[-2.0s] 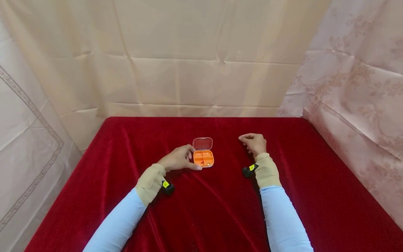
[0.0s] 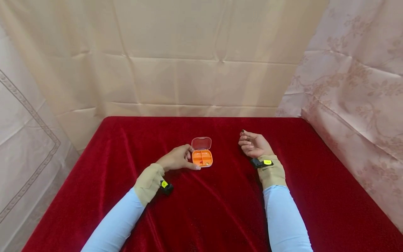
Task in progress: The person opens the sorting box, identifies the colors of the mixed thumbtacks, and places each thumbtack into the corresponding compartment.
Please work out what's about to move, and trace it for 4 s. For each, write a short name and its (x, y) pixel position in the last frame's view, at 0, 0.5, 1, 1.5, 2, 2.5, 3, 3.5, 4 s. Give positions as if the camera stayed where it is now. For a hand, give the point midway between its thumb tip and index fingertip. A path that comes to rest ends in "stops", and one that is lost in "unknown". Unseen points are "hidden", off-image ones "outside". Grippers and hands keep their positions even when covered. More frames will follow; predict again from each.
small gold thumbtack: (243, 131) (243, 129) (240, 130) (238, 131) (237, 132) (235, 132) (233, 133) (231, 134) (229, 135)
right hand: (244, 132) (245, 131) (242, 132) (239, 133) (237, 134) (236, 134) (234, 135) (233, 136) (230, 137)

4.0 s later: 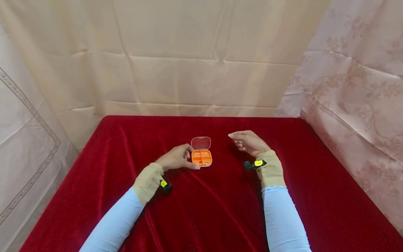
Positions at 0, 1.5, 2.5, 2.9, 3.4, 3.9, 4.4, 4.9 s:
small gold thumbtack: (229, 135) (221, 140) (218, 143) (217, 143) (214, 146) (212, 148) (212, 149) (210, 150)
right hand: (230, 137) (223, 142) (219, 144) (218, 145) (216, 147) (214, 149) (213, 150) (211, 152)

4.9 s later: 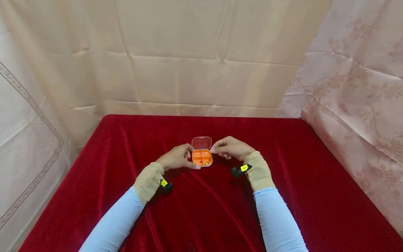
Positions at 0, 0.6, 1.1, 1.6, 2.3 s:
small gold thumbtack: (210, 150) (209, 155) (208, 157) (208, 158) (209, 161)
right hand: (212, 153) (210, 156) (211, 158) (211, 157) (210, 144)

